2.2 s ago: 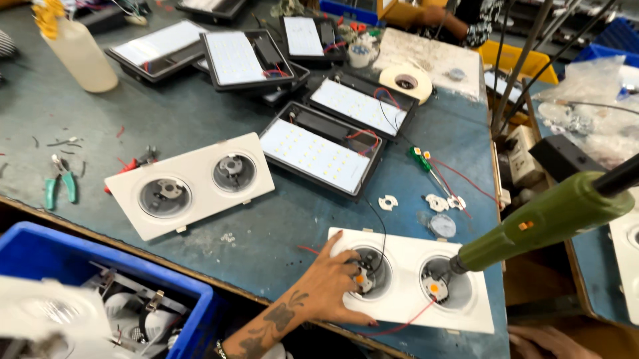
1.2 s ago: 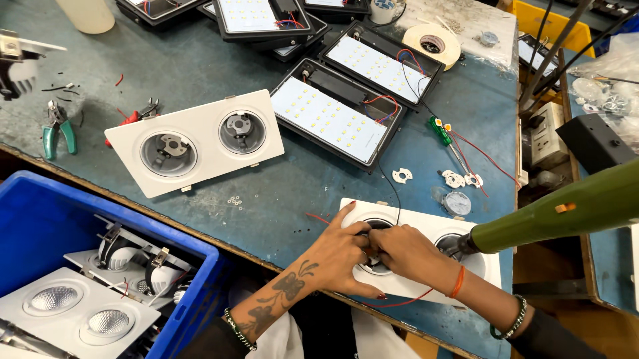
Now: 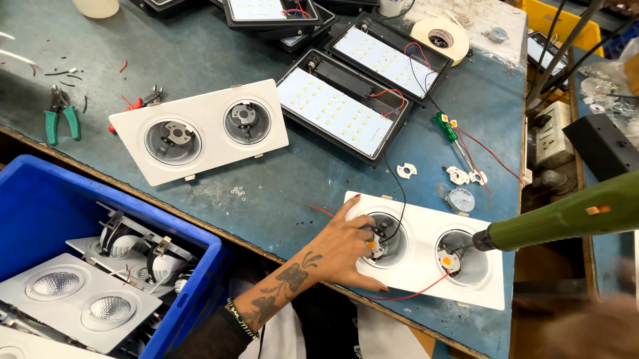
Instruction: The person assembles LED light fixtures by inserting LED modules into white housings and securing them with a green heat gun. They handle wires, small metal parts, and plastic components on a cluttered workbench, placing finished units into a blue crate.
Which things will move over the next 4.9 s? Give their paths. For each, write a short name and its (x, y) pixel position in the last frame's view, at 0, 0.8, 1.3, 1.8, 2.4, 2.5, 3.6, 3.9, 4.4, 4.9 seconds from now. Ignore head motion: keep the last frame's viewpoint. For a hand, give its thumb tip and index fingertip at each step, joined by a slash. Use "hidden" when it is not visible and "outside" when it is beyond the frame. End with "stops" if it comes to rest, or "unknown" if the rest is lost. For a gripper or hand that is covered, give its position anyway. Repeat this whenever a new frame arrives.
green hanging electric screwdriver: (574, 214) (533, 225) (514, 230) (491, 225) (490, 233) (488, 232) (483, 232) (478, 233) (478, 232) (459, 232)
right hand: (545, 271)/(541, 242) (509, 244)/(526, 195) (524, 264)/(465, 222) (502, 254)/(454, 224) (501, 260)/(457, 221) (499, 259)/(456, 221) (487, 259)/(447, 220) (481, 259)/(444, 220) (483, 260)/(444, 220) (464, 257)/(426, 221)

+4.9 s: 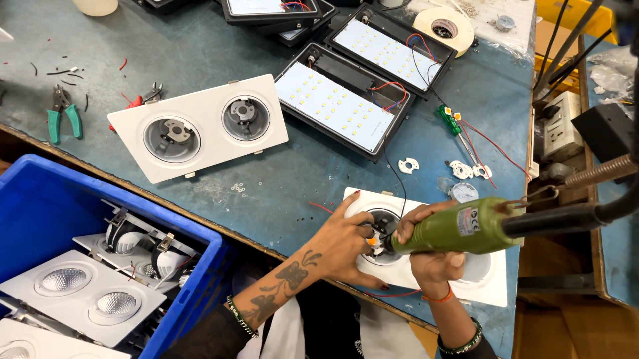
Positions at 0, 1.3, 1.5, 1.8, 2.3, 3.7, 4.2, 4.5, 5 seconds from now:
white twin-socket light housing with wired LED modules: (423, 246) (413, 249) (413, 244) (413, 245) (417, 247) (356, 173) (304, 194) (340, 233) (395, 239)
green hanging electric screwdriver: (455, 229) outside stops
left hand: (381, 290)/(363, 251) (358, 211)/(336, 181) (327, 205)/(298, 183) (318, 236)/(310, 224) (353, 243)/(350, 231) (357, 220)/(376, 193) (258, 217)/(249, 201) (287, 241)/(280, 230) (325, 222)/(333, 215)
right hand: (461, 255)/(425, 218) (569, 258)/(576, 252) (488, 278)/(498, 266) (479, 271)/(479, 260) (477, 269)/(481, 260) (358, 193)/(342, 179) (396, 210)/(388, 216) (420, 258)/(410, 258) (472, 272)/(471, 271)

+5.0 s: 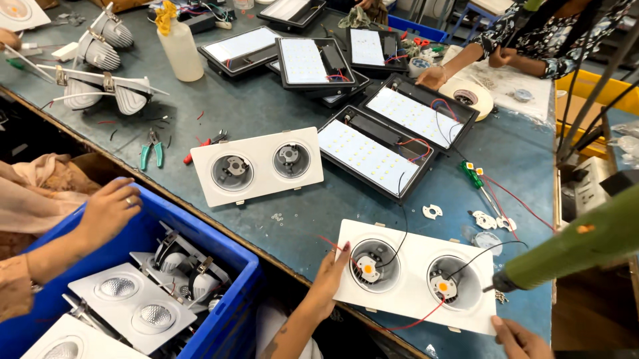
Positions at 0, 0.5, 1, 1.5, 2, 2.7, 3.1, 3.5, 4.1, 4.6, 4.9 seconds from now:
right hand: (498, 321)/(497, 322) (428, 293)/(425, 286) (367, 261)/(364, 258) (372, 261)/(366, 260) (370, 265)/(362, 260) (367, 262)/(362, 258) (362, 263)/(361, 257) (368, 262)/(360, 253) (358, 265)/(359, 260) stops

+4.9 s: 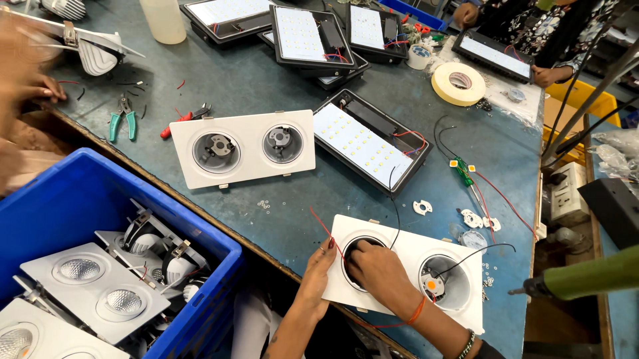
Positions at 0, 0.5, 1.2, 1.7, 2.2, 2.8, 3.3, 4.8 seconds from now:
green hanging electric screwdriver: (596, 277) (596, 277) (606, 279) (553, 248) (489, 238) (420, 230) (411, 226) outside
left hand: (334, 246)/(344, 235) (333, 246)/(344, 234) (337, 249)/(346, 236) (336, 248)/(342, 233) (339, 246)/(346, 232) (337, 247)/(346, 235) (337, 245)/(345, 232) (332, 248)/(302, 223)
right hand: (349, 264)/(356, 264) (349, 263)/(357, 263) (536, 252)/(588, 233) (521, 254)/(526, 209) (480, 267)/(464, 223) (411, 249)/(404, 215) (405, 249)/(398, 216) outside

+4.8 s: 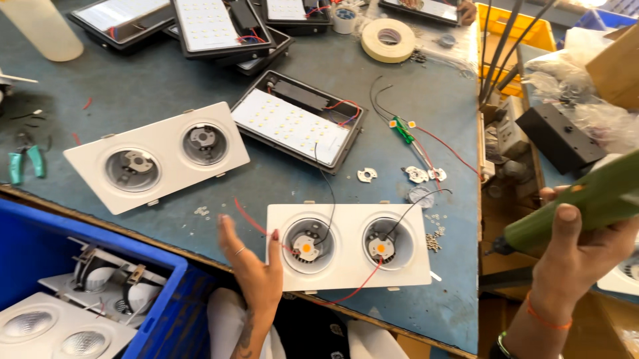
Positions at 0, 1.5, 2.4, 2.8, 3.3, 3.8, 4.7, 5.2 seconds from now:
white twin-socket light housing with wired LED modules: (347, 246) (354, 240) stops
green hanging electric screwdriver: (581, 204) (497, 180) (470, 191) (462, 198) (463, 198) (463, 200) (458, 201) (458, 202)
left hand: (278, 235)/(242, 217) (385, 221)/(388, 204) (391, 216)/(395, 200) stops
right hand: (561, 211)/(599, 191) (465, 190)/(504, 159) (480, 217)/(444, 180) (473, 223)/(438, 188) (475, 223)/(438, 189) (472, 225)/(439, 191) (468, 227)/(430, 192) (467, 226)/(432, 193)

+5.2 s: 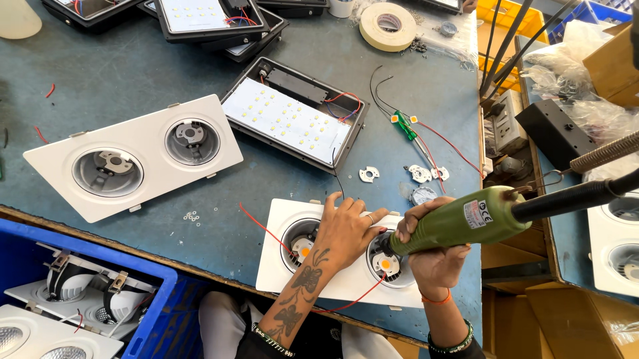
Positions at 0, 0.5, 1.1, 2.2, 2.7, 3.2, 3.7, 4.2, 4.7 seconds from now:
green hanging electric screwdriver: (458, 221) (448, 220) (445, 222) (464, 222) (465, 227) (456, 226) (494, 229) (563, 236) (563, 236)
right hand: (470, 251)/(429, 208) (457, 248)/(419, 208) (458, 249)/(415, 210) (471, 247)/(426, 207) (473, 249)/(425, 209) (466, 249)/(418, 209) (507, 249)/(455, 191) (386, 260)/(384, 256) (379, 252)/(377, 250)

